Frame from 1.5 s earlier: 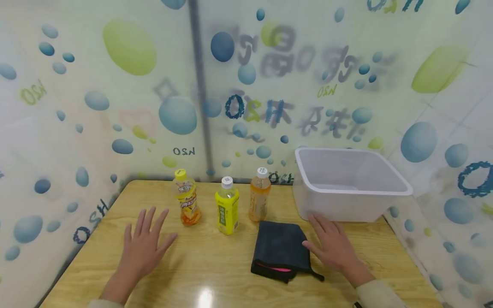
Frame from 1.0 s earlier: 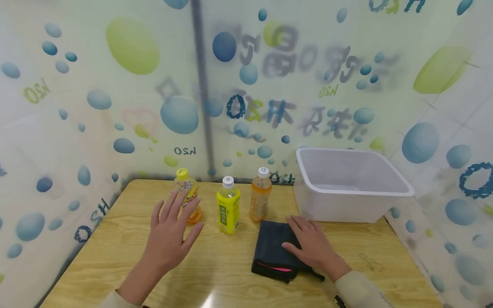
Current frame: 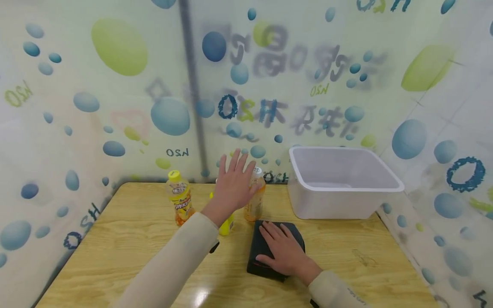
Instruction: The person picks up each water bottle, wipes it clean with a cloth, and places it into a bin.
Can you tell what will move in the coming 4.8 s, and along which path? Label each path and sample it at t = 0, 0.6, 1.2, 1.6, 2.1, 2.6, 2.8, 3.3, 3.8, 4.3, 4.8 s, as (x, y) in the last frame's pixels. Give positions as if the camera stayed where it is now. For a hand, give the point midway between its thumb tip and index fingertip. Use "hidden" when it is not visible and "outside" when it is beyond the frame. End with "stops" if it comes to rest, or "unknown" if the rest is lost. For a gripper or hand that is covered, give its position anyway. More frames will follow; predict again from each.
orange drink bottle with white cap: (255, 199) (254, 199) (255, 197) (255, 197) (257, 208) (266, 220) stops
dark gray and pink cloth: (271, 248) (284, 242) (284, 241) (285, 237) (282, 230) (288, 228) (288, 224) (279, 223) (279, 219) (276, 231) (287, 226)
left hand: (253, 173) (256, 170) (255, 171) (255, 174) (256, 181) (267, 193) (268, 197) stops
right hand: (253, 242) (246, 250) (247, 249) (254, 243) (278, 217) (283, 206) (281, 203) (272, 205) (273, 211) (271, 230) (269, 239)

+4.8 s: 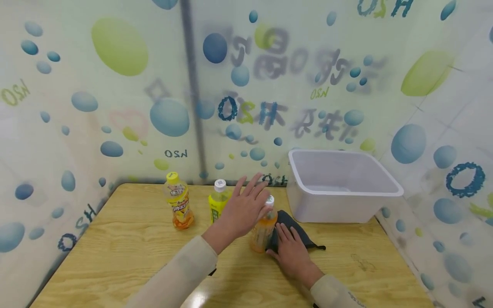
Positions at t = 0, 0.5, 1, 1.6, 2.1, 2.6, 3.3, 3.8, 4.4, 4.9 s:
dark gray and pink cloth: (287, 229) (276, 238) (278, 224) (277, 223) (285, 229) (278, 229) (278, 223) (277, 221) (279, 227) (277, 228)
right hand: (268, 242) (272, 225) (270, 207) (272, 217) (268, 239) (269, 233) (270, 206) (271, 215) (267, 241) (268, 236)

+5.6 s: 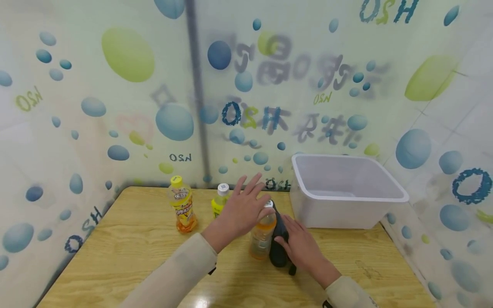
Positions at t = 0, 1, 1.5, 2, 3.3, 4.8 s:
dark gray and pink cloth: (279, 239) (276, 230) (275, 240) (276, 234) (275, 228) (276, 234)
right hand: (274, 227) (269, 212) (268, 230) (265, 246) (268, 213) (266, 245)

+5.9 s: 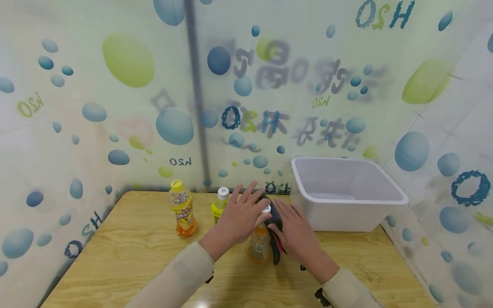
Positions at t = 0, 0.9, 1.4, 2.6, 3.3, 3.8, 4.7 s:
dark gray and pink cloth: (274, 231) (275, 241) (276, 237) (278, 238) (277, 231) (273, 229) (273, 237)
right hand: (268, 215) (267, 234) (266, 250) (278, 228) (272, 212) (268, 217) (265, 249)

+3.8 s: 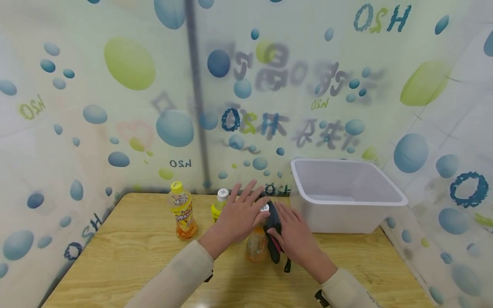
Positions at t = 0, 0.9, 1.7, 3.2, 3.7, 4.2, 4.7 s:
right hand: (268, 218) (265, 250) (268, 229) (265, 247) (263, 247) (269, 227) (266, 217)

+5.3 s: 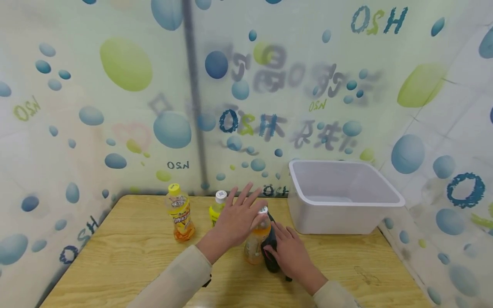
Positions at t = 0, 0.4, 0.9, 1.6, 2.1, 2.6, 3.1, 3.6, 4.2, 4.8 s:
dark gray and pink cloth: (270, 244) (271, 239) (272, 241) (275, 243) (274, 241) (272, 242) (272, 240) (272, 239) (271, 239) (271, 233)
right hand: (264, 238) (262, 250) (265, 247) (275, 235) (273, 228) (267, 225) (267, 247) (261, 226) (264, 224) (265, 221)

